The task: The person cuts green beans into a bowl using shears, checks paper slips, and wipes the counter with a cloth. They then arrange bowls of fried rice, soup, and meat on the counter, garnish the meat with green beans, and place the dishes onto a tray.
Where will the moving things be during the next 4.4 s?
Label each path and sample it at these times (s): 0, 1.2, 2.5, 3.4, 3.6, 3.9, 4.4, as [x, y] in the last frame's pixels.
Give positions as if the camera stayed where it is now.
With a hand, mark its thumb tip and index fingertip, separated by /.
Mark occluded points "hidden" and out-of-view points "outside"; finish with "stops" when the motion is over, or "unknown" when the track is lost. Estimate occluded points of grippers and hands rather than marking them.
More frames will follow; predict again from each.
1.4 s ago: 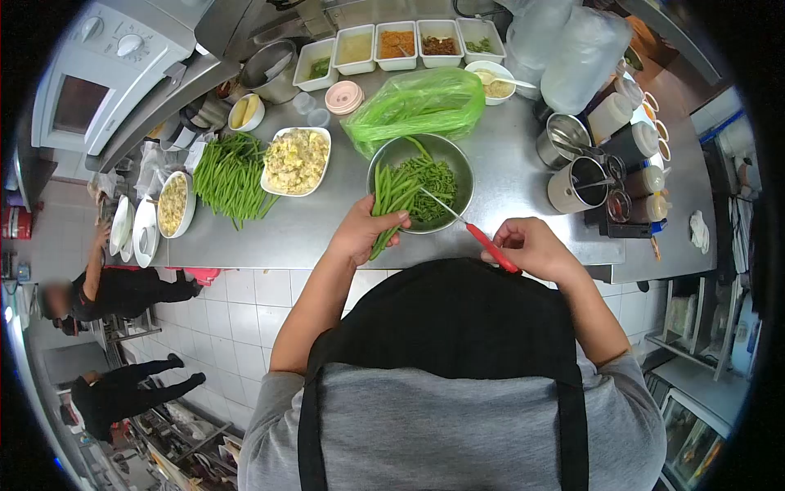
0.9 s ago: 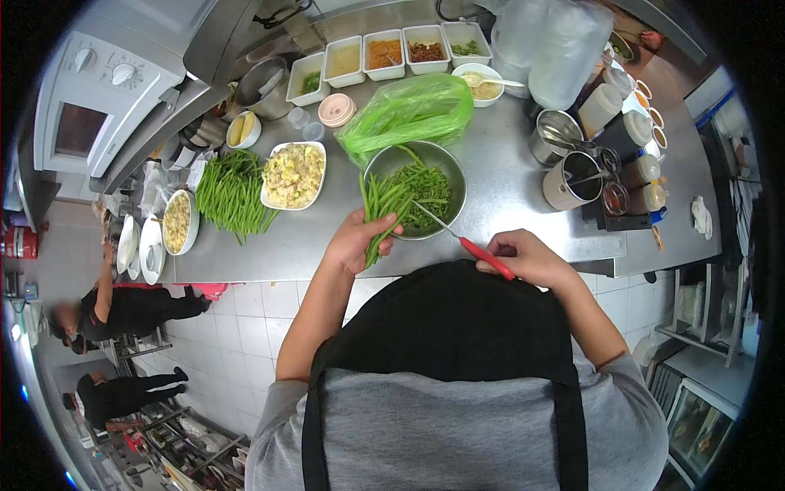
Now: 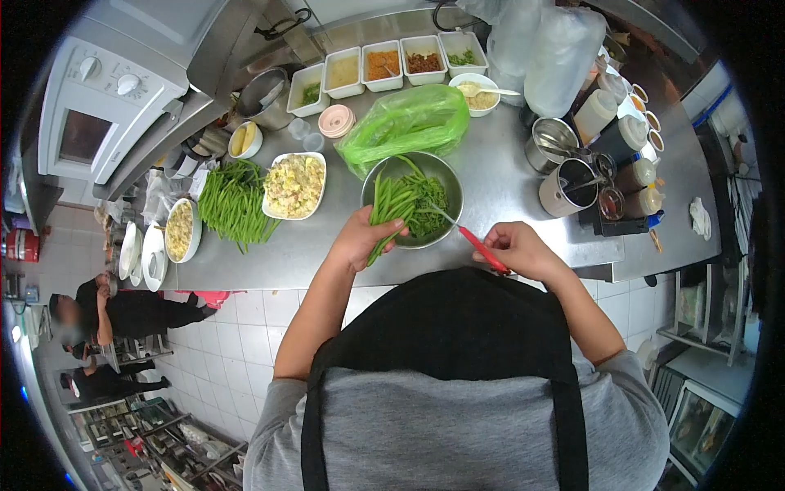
red-handled shears: [469, 236] [453, 236] [450, 228] [466, 234] [513, 216] [503, 211] [504, 198]
small bunch of green beans: [390, 211] [393, 208] [401, 208] [397, 213] [344, 204] [336, 239] [349, 226]
left hand: [400, 221]/[400, 216] [407, 221]/[404, 210] [403, 229]/[396, 210] [384, 226]/[388, 206] [348, 218]/[345, 199] [339, 249]/[329, 233] [358, 242]/[328, 212]
right hand: [477, 258]/[490, 254] [460, 257]/[473, 257] [454, 249]/[464, 250] [477, 253]/[487, 249] [521, 245]/[530, 240] [517, 229]/[522, 226] unknown

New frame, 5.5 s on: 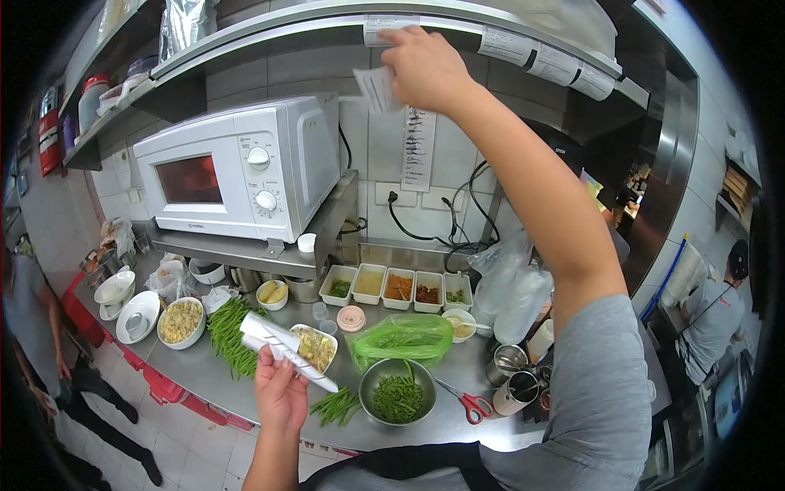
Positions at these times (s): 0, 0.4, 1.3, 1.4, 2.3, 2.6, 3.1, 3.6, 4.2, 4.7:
white paper order slip: [378, 88] [418, 65] [360, 44] hidden hidden hidden hidden hidden hidden hidden
white paper order slip: [294, 358] [231, 389] [178, 377] [181, 379] [267, 441] [282, 459] hidden hidden hidden hidden
white paper order slip: [264, 333] [208, 370] [163, 355] [167, 354] [211, 401] [225, 412] [300, 282] [329, 279] [238, 346] [215, 474]
white paper order slip: [389, 28] [443, 32] hidden hidden hidden hidden hidden hidden hidden hidden
left hand: [288, 359]/[278, 343] [228, 388]/[218, 372] [177, 373]/[169, 355] [179, 373]/[170, 357] [256, 487]/[231, 469] [272, 450]/[228, 441] unknown
right hand: [405, 72]/[397, 69] [449, 58]/[447, 43] [356, 46]/[394, 21] [290, 133]/[303, 94] [228, 406]/[212, 389] [237, 417]/[224, 409] [317, 304]/[306, 269] [401, 270]/[339, 262] [302, 318]/[245, 326] [215, 459]/[205, 456]

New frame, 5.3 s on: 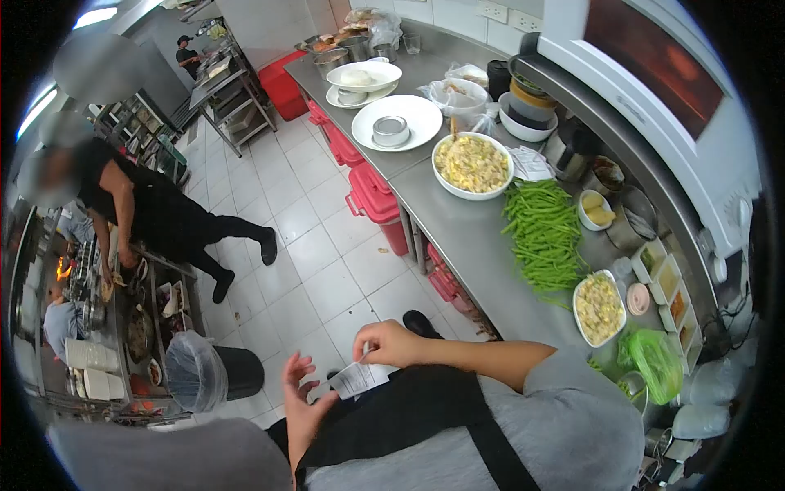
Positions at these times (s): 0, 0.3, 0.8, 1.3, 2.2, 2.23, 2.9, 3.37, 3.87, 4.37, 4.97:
white paper order slip: [357, 379] [314, 285] [245, 104] [200, 171] [138, 129] [136, 128] [108, 148] [105, 157] [91, 194] hidden hidden
left hand: [328, 380]/[307, 362] [298, 291]/[295, 283] [193, 234]/[198, 237] [194, 172]/[189, 166] [154, 139]/[141, 146] [152, 138]/[140, 143] [149, 137]/[147, 139] [145, 133]/[141, 136] [152, 130]/[148, 134] [222, 145]/[224, 151] [170, 115]/[168, 131]
right hand: [367, 361]/[362, 357] [312, 258]/[308, 255] [252, 114]/[258, 112] [214, 163]/[212, 161] [144, 122]/[140, 122] [141, 120]/[137, 120] [113, 148]/[110, 149] [111, 155]/[106, 155] [95, 187]/[91, 190] [177, 201]/[178, 202] [220, 207]/[226, 207]

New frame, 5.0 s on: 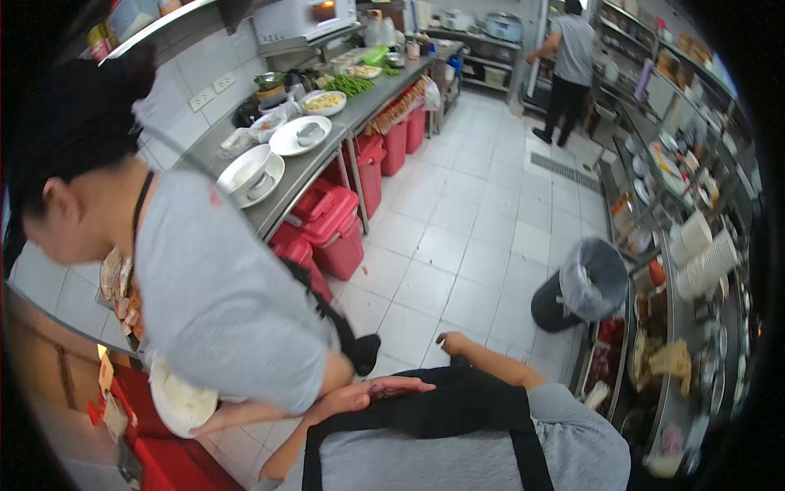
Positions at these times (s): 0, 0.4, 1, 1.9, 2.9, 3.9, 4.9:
left hand: [363, 400]/[417, 376] [476, 258]/[478, 250] [399, 229]/[392, 235] [429, 103]/[430, 108] outside outside outside
right hand: [444, 350]/[437, 345] [473, 285]/[467, 283] [511, 191]/[510, 190] [461, 83]/[460, 84] [433, 38]/[428, 38] [433, 40]/[429, 40] [428, 44]/[423, 46]

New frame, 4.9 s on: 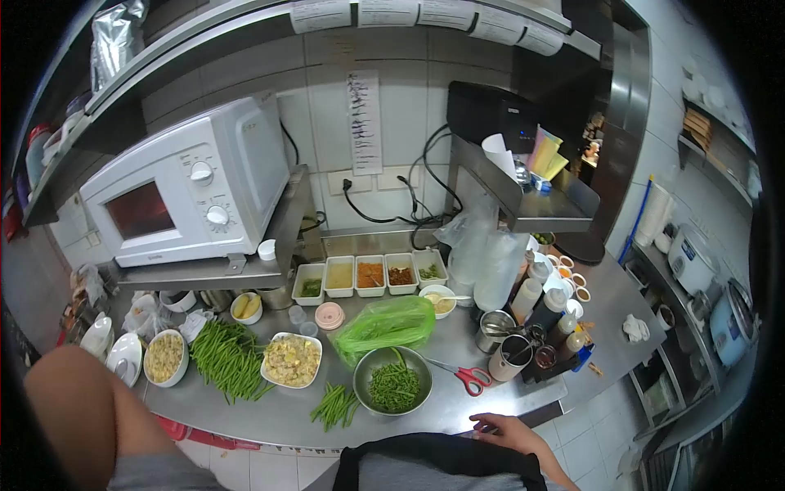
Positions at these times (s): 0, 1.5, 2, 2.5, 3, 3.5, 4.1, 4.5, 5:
small bunch of green beans: [335, 406] [335, 406] [335, 406] [333, 396] [330, 408] [358, 368] [250, 360] hidden hidden
left hand: [199, 316]/[193, 220] [540, 368]/[526, 351] [369, 412]/[355, 403] [331, 409]/[321, 392] [323, 413]/[322, 403] [362, 357]/[359, 352] [259, 372]/[243, 360] [241, 371]/[228, 346] [352, 332]/[340, 315]
right hand: [475, 437]/[473, 420] [605, 316]/[605, 316] [605, 338]/[599, 330] [495, 404]/[484, 392] [410, 425]/[400, 413] [393, 357]/[371, 361] [432, 354]/[412, 358] [426, 335]/[423, 330] [409, 303]/[410, 295]

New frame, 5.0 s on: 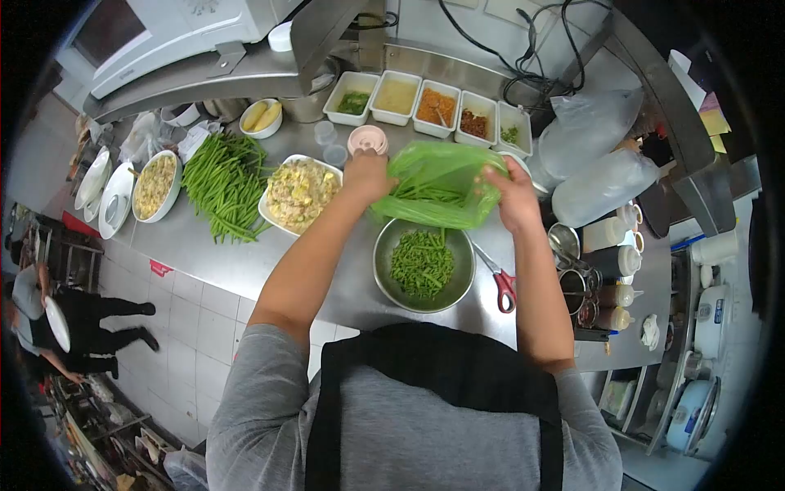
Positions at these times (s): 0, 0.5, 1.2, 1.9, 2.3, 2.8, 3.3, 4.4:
green plastic bag of beans: [439, 184] [449, 168] [441, 177] [440, 191] [436, 188] [445, 178] [452, 182] [470, 246]
handful of long green beans: hidden hidden [399, 173] [430, 187] [423, 187] [447, 183] [454, 184] [477, 170]
left hand: [392, 177]/[382, 149] [391, 134]/[389, 113] [377, 187]/[385, 156] [389, 203]/[394, 178] [390, 203]/[396, 177] [431, 188]/[443, 167] [428, 179]/[426, 169] [511, 134]/[506, 131]
right hand: [486, 172]/[488, 160] [502, 178]/[510, 167] [410, 181]/[414, 167] [467, 215]/[462, 193] [453, 207]/[453, 189] [457, 192]/[453, 179] [468, 190]/[466, 174] [461, 190]/[464, 181]

